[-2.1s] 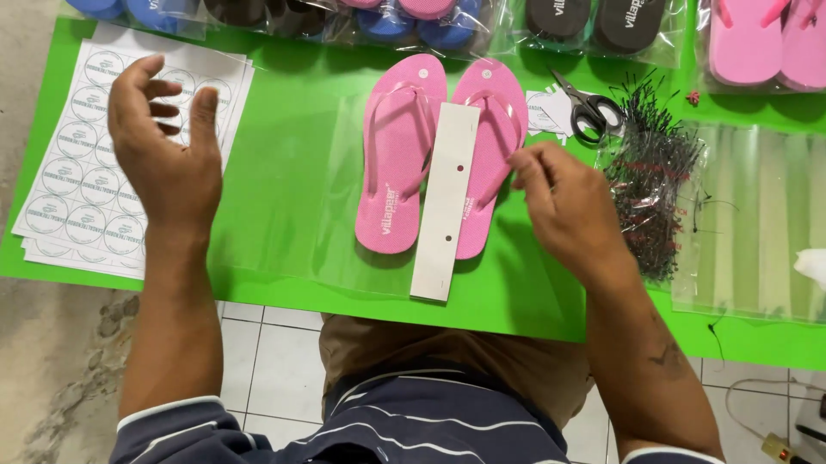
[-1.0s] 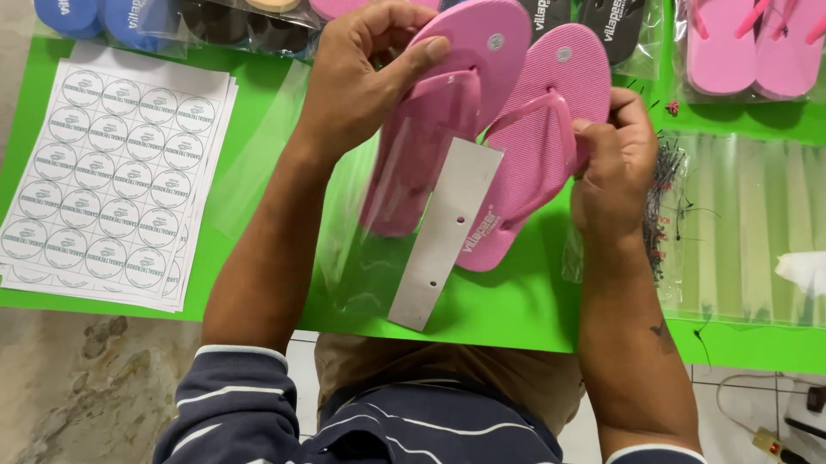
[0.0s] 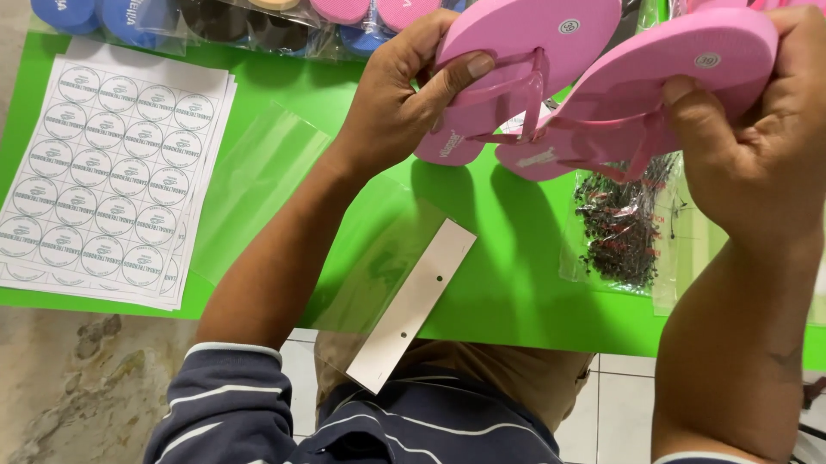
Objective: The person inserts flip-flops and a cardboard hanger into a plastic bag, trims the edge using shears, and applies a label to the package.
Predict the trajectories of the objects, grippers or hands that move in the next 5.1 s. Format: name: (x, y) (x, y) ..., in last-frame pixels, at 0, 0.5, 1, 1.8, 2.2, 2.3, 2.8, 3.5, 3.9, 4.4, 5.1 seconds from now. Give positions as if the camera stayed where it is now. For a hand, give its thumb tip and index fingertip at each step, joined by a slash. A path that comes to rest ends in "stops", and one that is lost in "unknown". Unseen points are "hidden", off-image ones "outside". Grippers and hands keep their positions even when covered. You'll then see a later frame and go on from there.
pink flip-flop: (510, 71) (520, 81) (519, 90) (623, 136) (652, 149) (643, 165) (624, 189) (570, 206) (576, 187) (507, 216) (500, 201)
pink flip-flop: (639, 103) (614, 131) (605, 150) (654, 245) (667, 271) (658, 286) (641, 304) (604, 306) (582, 296) (524, 312) (503, 309)
clear plastic bag with white cardboard header: (342, 245) (342, 245) (342, 245) (319, 230) (322, 242) (325, 241) (315, 241) (332, 245) (337, 252) (377, 251) (367, 235)
left hand: (485, 62)/(492, 50) (494, 71)/(499, 62) (497, 82)/(511, 69) (412, 343)/(402, 294) (415, 323)/(393, 305) (411, 308)/(390, 300) (402, 306)/(395, 283) (438, 276)/(420, 270) (454, 263)/(441, 257) (507, 261)/(497, 259) (491, 212)/(483, 211)
right hand: (675, 80)/(714, 47) (624, 77)/(657, 39) (592, 72)/(629, 69) unknown

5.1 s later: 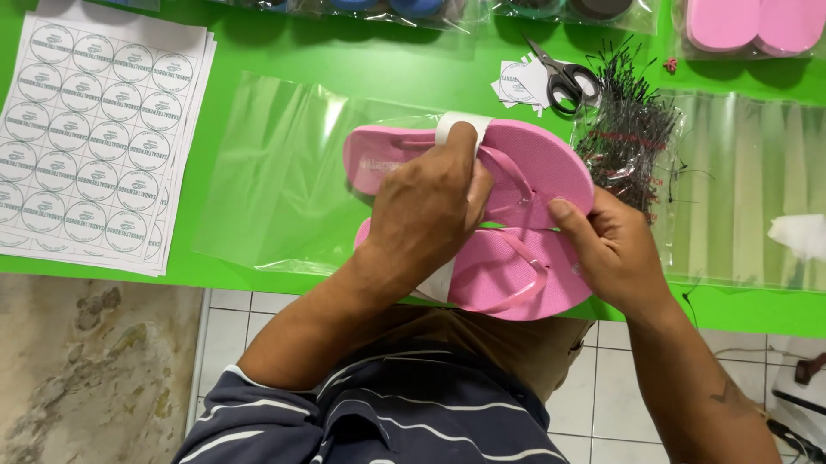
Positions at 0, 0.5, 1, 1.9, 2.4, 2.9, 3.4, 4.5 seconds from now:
pink flip-flop: (490, 161) (438, 161) (488, 140) (466, 118) (444, 131) (427, 127) (413, 105) (412, 123)
pink flip-flop: (488, 268) (473, 272) (489, 234) (439, 208) (411, 215) (398, 209) (392, 182) (352, 176)
clear plastic bag with white cardboard header: (342, 187) (334, 176) (402, 147) (395, 146) (392, 158) (388, 164) (381, 151) (387, 164)
left hand: (475, 165)/(467, 165) (487, 181)/(481, 190) (458, 273)/(421, 251) (457, 275)/(422, 273) (490, 210)/(485, 221) (489, 230)/(480, 238) (442, 254)/(433, 246) (427, 310)/(413, 327)
right hand: (560, 202)/(556, 227) (522, 211)/(516, 247) (567, 200)/(551, 215) (540, 199)/(521, 187) (530, 213)/(512, 239) (491, 268)/(490, 226) (464, 270)/(489, 226) (392, 272)/(423, 206)

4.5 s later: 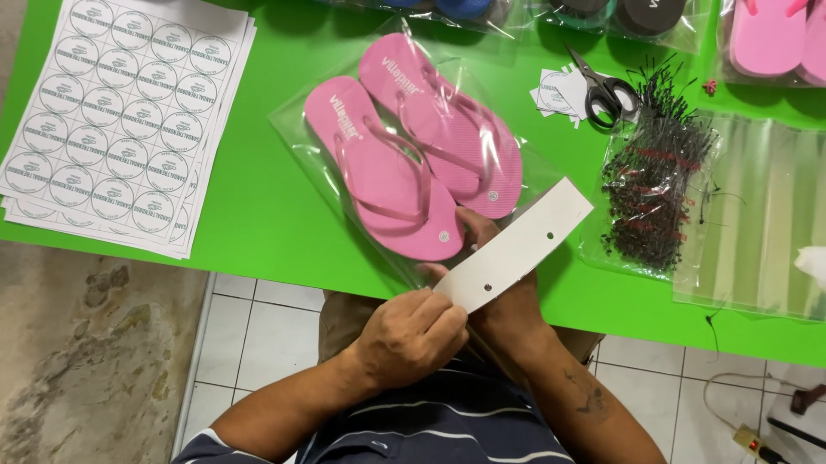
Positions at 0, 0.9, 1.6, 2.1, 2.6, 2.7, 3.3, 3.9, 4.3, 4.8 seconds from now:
pink flip-flop: (443, 125) (408, 137) (408, 137) (411, 138) (392, 141) (379, 139) (339, 138) stops
pink flip-flop: (383, 174) (369, 201) (352, 186) (374, 209) (373, 217) (374, 219) (407, 217) stops
clear plastic bag with white cardboard header: (426, 165) (405, 178) (401, 182) (404, 184) (406, 191) (405, 180) (390, 160) stops
left hand: (464, 316)/(448, 331) (513, 296)/(503, 299) (465, 264)/(401, 175) (382, 166)/(327, 115) (271, 149)/(266, 118) (262, 175)/(252, 143) (453, 123)/(444, 101) (586, 122)/(557, 71) (533, 62)/(549, 59) (538, 72)/(548, 60)
right hand: (424, 274)/(460, 210) (491, 225)/(507, 215) (451, 273)/(441, 229) (489, 264)/(484, 226) (513, 224)/(510, 216) (522, 183)/(519, 179) (601, 123)/(624, 103) (613, 112)/(629, 114) (597, 116)/(622, 109) (587, 111)/(617, 104)

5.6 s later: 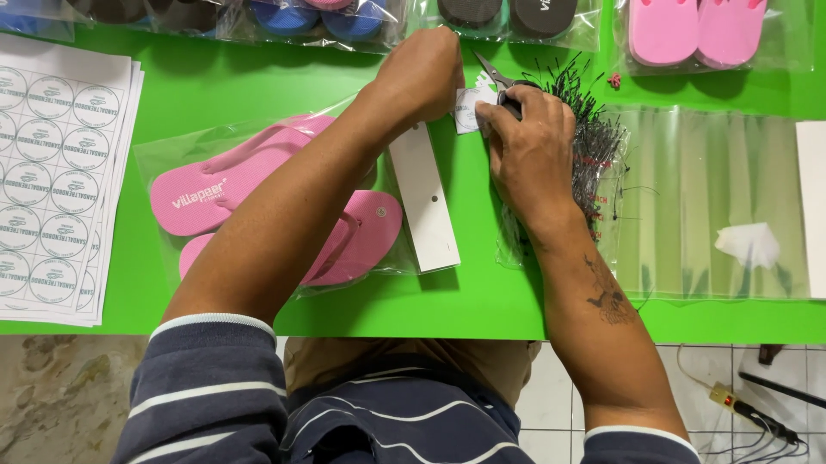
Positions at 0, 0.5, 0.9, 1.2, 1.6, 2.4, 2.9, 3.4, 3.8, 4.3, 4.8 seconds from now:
pink flip-flop: (245, 174) (245, 174) (245, 174) (245, 174) (245, 174) (245, 174) (264, 169) (257, 177) (248, 180) (250, 180) (229, 185)
pink flip-flop: (323, 247) (323, 247) (323, 247) (323, 247) (323, 247) (323, 247) (290, 246) (275, 256) (272, 260) (275, 259) (298, 274)
clear plastic bag with white cardboard header: (294, 193) (294, 193) (294, 193) (294, 193) (294, 193) (294, 193) (294, 204) (282, 215) (280, 217) (286, 217) (284, 223)
small paper label with round logo: (472, 110) (472, 110) (472, 110) (472, 110) (472, 116) (462, 136) (462, 126) (432, 156) (372, 193) (345, 208) (353, 222)
left hand: (442, 89)/(451, 93) (463, 112)/(460, 96) (460, 109)/(465, 85) (460, 107)/(468, 88) (487, 95)/(448, 98) (468, 108)/(453, 109) (511, 276)/(462, 239) (501, 272)/(453, 265) (500, 290)/(446, 284) (503, 299)/(456, 289) (382, 163)/(349, 115)
right hand: (484, 126)/(483, 105) (484, 124)/(481, 105) (485, 124)/(483, 105) (484, 124)/(483, 106) (485, 122)/(487, 105) (482, 118)/(488, 110) (483, 124)/(488, 130) (453, 165)/(455, 171) (419, 194)/(423, 201) (389, 205)/(405, 215) (444, 161)/(441, 197)

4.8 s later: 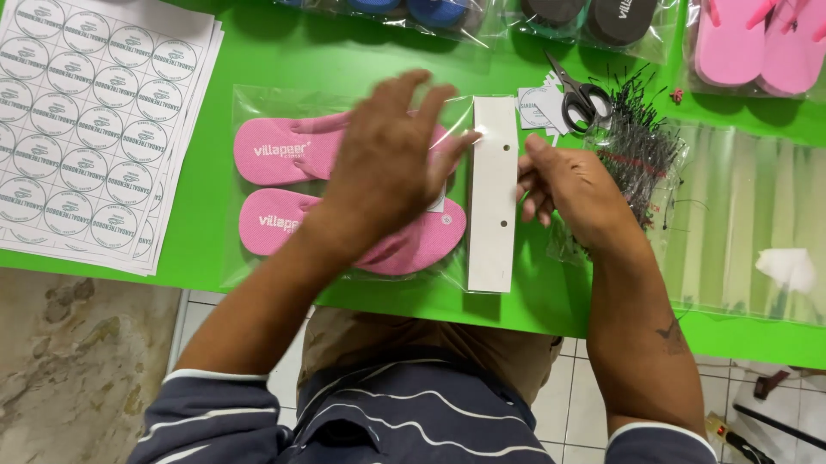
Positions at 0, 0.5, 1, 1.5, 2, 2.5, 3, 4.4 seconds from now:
pink flip-flop: (323, 147) (351, 150) (345, 156) (347, 173) (349, 181) (350, 217) (362, 214) (367, 215)
pink flip-flop: (374, 242) (366, 234) (375, 232) (391, 240) (404, 236) (432, 229) (447, 210) (452, 214)
clear plastic bag with white cardboard header: (368, 191) (385, 189) (378, 187) (394, 198) (394, 194) (400, 204) (406, 194) (409, 195)
small paper label with round logo: (434, 197) (427, 182) (429, 174) (434, 169) (432, 161) (408, 154) (408, 138) (409, 140)
left hand: (474, 141)/(446, 92) (303, 124)/(267, 123) (222, 149)/(205, 121) (284, 102)/(267, 83) (434, 73)/(425, 88) (351, 84)/(352, 90) (354, 88)/(346, 73) (333, 67)/(343, 77)
right hand: (525, 149)/(514, 185) (499, 159)/(504, 159) (481, 88)/(486, 94) (480, 116)/(482, 103) (465, 91)/(462, 84) (479, 121)/(489, 121) (457, 102)/(462, 86) (491, 61)/(490, 80)

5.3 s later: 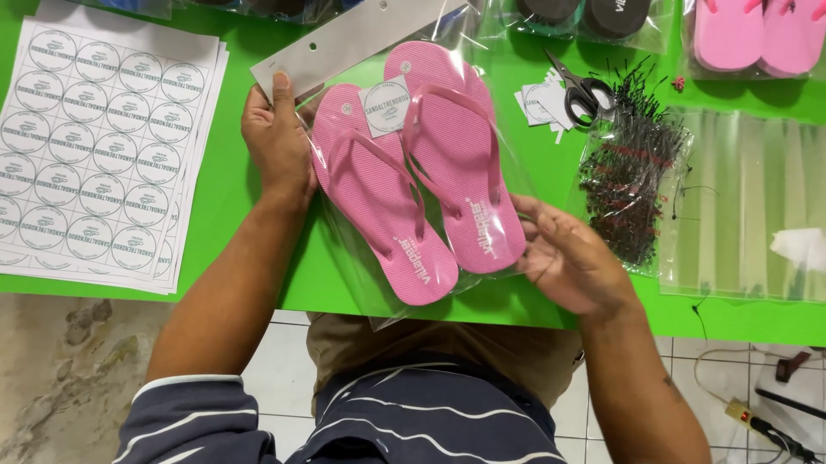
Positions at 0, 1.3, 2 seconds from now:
pink flip-flop: (377, 193) (768, 34) outside
pink flip-flop: (454, 155) outside outside
clear plastic bag with white cardboard header: (407, 155) outside outside
left hand: (281, 75)/(292, 71) outside (469, 157)/(465, 119)
right hand: (534, 224)/(498, 203) (815, 87)/outside outside

